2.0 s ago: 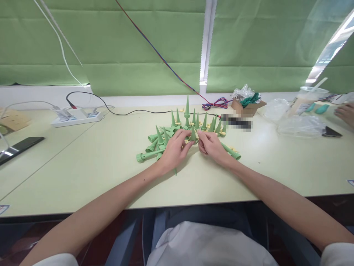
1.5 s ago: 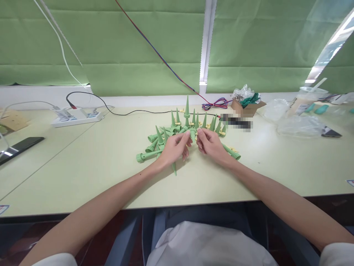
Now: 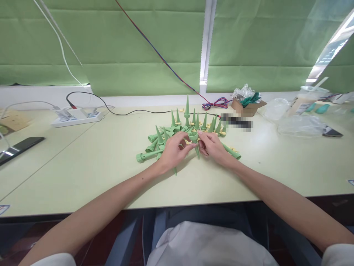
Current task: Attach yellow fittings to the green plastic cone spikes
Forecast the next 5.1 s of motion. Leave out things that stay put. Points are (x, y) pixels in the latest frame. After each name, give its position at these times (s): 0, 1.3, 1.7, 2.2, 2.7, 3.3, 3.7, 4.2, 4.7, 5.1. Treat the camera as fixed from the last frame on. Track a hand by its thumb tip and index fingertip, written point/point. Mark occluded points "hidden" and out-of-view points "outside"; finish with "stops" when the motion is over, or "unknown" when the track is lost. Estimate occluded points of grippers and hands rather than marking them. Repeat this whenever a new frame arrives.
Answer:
left hand: (197, 144)/(189, 143) (196, 135)/(194, 144) (196, 138)/(195, 141) (195, 143)/(195, 140) (193, 143)/(197, 140) (192, 137)/(190, 148) (194, 138)/(191, 149) (194, 136)/(190, 149) stops
right hand: (198, 129)/(204, 149) (197, 130)/(201, 143) (197, 131)/(202, 143) (197, 131)/(203, 147) (197, 132)/(206, 151) (194, 133)/(201, 150) (194, 136)/(201, 150) (194, 139)/(201, 149) (192, 144)/(200, 150) (190, 144)/(197, 152)

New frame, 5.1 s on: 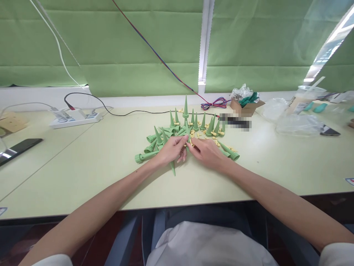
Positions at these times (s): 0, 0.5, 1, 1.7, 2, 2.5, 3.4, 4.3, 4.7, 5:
green cone spike with yellow valve: (189, 143) (188, 142) (188, 142) (188, 142) (188, 141) (188, 137) (188, 145) (189, 155) stops
left hand: (193, 135)/(188, 150) (193, 134)/(191, 150) (195, 137)/(191, 148) (195, 138)/(191, 148) (195, 138)/(191, 147) (191, 131)/(187, 145) (192, 147)/(192, 141) (196, 147)/(192, 157) (198, 150)/(195, 154) (193, 144)/(192, 148)
right hand: (189, 145)/(195, 152) (186, 147)/(193, 153) (187, 147)/(193, 153) (187, 148)/(194, 154) (187, 147)/(194, 154) (187, 143)/(198, 152) (199, 129)/(204, 139) (203, 139)/(195, 130) (202, 140)/(194, 130) (200, 138)/(192, 131)

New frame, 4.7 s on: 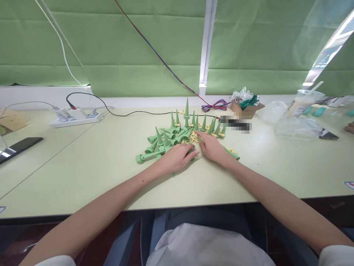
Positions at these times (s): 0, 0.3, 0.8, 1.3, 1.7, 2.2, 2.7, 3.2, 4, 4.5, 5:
small yellow fitting: hidden hidden (188, 144) (188, 144) (190, 144) (190, 144) (190, 144) (190, 144) (192, 138) (213, 178) (213, 176)
left hand: (198, 151)/(195, 155) (194, 146)/(193, 149) (189, 145)/(192, 145) (190, 146)/(193, 146) (190, 146)/(193, 146) (190, 147)/(193, 148) (190, 147)/(193, 149) (189, 146)/(192, 147) (189, 143)/(192, 143) (204, 162)/(204, 160) (212, 176)/(209, 175)
right hand: (202, 142)/(194, 132) (201, 139)/(193, 132) (200, 141)/(191, 132) (201, 140)/(192, 133) (200, 140)/(192, 134) (200, 140)/(192, 136) (201, 140)/(193, 136) (199, 136)/(192, 133) (199, 138)/(193, 138) (196, 145)/(202, 152) (195, 142)/(200, 149)

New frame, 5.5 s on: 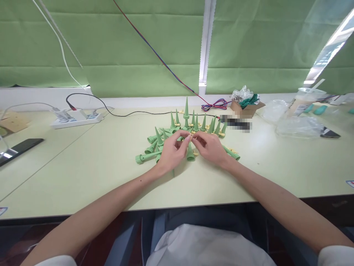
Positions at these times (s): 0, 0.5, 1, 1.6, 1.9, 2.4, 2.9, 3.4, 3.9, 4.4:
green cone spike with yellow valve: (190, 152) (190, 152) (190, 152) (191, 153) (190, 155) (184, 138) (182, 137) (185, 138) stops
left hand: (192, 137)/(192, 139) (192, 135)/(186, 139) (190, 132)/(190, 143) (196, 152)/(195, 154) (198, 156)/(196, 155) (191, 143)/(188, 133) (189, 141)/(186, 132) (190, 143)/(189, 130) (192, 143)/(192, 131) (192, 143)/(192, 134)
right hand: (193, 139)/(193, 143) (190, 141)/(191, 139) (194, 136)/(193, 139) (195, 135)/(196, 136) (196, 135)/(197, 134) (197, 134)/(196, 135) (197, 134)/(197, 136) (193, 138)/(193, 139) (191, 141)/(192, 142) (192, 139)/(193, 143)

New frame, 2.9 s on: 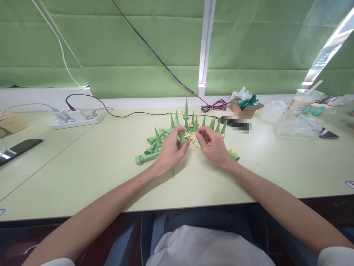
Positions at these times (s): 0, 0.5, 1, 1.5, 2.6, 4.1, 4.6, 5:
small yellow fitting: (196, 133) (190, 137) stops
left hand: (189, 142)/(186, 133) (189, 144)/(189, 131) (191, 144)/(191, 132) (191, 143)/(192, 135) (191, 143)/(193, 138) stops
right hand: (196, 134)/(197, 136) (193, 138)/(193, 139) (191, 142)/(192, 143) (191, 140)/(192, 144) (193, 135)/(197, 145) (192, 136)/(200, 148) (192, 136)/(193, 142) (192, 139)/(192, 142)

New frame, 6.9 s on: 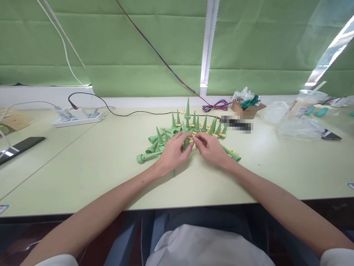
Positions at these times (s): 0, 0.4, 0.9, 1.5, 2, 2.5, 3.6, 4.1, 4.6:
right hand: (193, 138)/(196, 145) (194, 136)/(201, 148) (195, 134)/(201, 148) (194, 136)/(203, 147) (195, 134)/(202, 148) (194, 136)/(198, 145) (194, 135)/(201, 146) (195, 134)/(201, 148) (195, 136)/(199, 145)

